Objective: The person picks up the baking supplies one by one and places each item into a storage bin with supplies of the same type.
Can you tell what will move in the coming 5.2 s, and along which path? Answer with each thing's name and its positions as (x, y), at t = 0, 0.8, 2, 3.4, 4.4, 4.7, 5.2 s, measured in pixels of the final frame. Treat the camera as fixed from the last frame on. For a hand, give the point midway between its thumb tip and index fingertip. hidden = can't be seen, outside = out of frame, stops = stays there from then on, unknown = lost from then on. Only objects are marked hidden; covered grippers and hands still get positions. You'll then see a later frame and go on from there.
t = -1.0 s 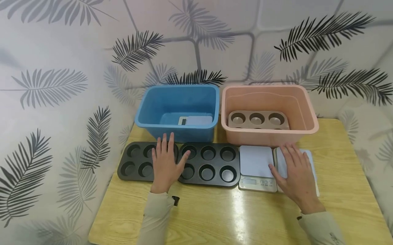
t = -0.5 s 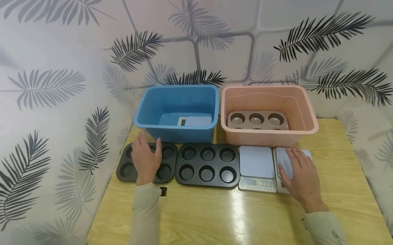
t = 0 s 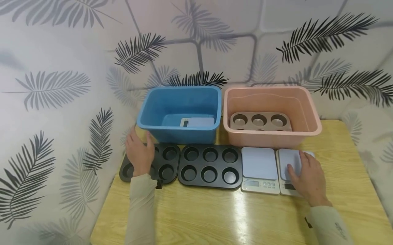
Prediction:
white digital kitchen scale: (298, 173) (298, 173) (300, 174) (307, 181) (309, 178) (305, 174) (302, 177)
right hand: (288, 155) (291, 160) (291, 156) (307, 159) (314, 156) (314, 153) (315, 156)

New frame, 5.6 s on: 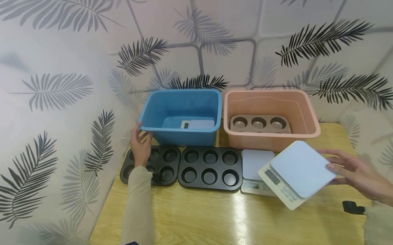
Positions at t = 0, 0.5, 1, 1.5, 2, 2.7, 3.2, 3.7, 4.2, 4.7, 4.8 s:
white digital kitchen scale: (297, 174) (286, 163) (275, 148) (260, 132) (244, 118) (217, 108) (207, 105) (200, 107) (193, 108) (191, 114) (192, 115)
right hand: (312, 155) (303, 150) (292, 143) (277, 130) (259, 118) (233, 106) (221, 103) (211, 103) (203, 103) (199, 108) (199, 110)

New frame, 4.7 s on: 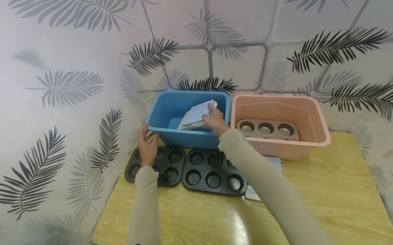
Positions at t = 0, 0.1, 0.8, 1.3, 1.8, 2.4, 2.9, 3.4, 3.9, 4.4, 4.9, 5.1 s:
white digital kitchen scale: (198, 116) (199, 117) (200, 123) stops
white digital kitchen scale: (255, 189) (255, 189) (255, 189) (255, 189) (255, 189) (255, 189) (255, 189) (255, 189) (255, 189) (255, 189) (255, 189) (275, 171)
right hand: (206, 111) (207, 112) (212, 110) (211, 108) (228, 115) (252, 131) (259, 143) (264, 152) (273, 156) (274, 160) stops

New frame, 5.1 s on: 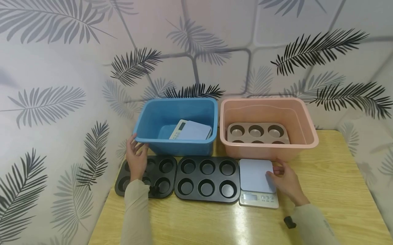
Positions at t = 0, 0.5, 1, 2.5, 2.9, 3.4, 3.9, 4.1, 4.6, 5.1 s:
white digital kitchen scale: (258, 183) (260, 184) (260, 186) (264, 193) (263, 190) (256, 189) (249, 182) (244, 177) (232, 161) (222, 147)
right hand: (266, 162) (269, 162) (271, 164) (265, 166) (269, 168) (266, 169) (261, 164) (259, 159) (247, 148) (237, 138)

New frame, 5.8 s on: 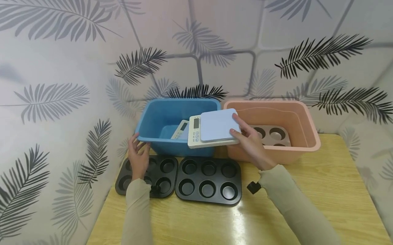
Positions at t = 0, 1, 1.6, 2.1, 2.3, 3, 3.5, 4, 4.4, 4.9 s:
white digital kitchen scale: (214, 129) (197, 119) (193, 120) (194, 121) (195, 123) (195, 129) stops
left hand: (149, 136) (150, 136) (150, 136) (150, 136) (150, 136) (150, 136) (150, 136) (150, 136) (149, 137) (145, 145)
right hand: (230, 122) (211, 114) (204, 114) (203, 114) (206, 114) (219, 109) (224, 111) (231, 113) (239, 114) (254, 115)

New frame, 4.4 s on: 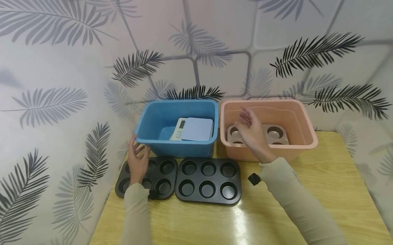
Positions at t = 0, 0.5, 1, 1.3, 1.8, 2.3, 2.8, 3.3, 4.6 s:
left hand: (147, 139) (144, 146) (140, 156) (137, 160) (133, 163) (127, 165) (126, 170) (126, 172) (124, 179)
right hand: (236, 114) (251, 114) (263, 116) (272, 117) (285, 117) (301, 118) (311, 123) (310, 129) (304, 136)

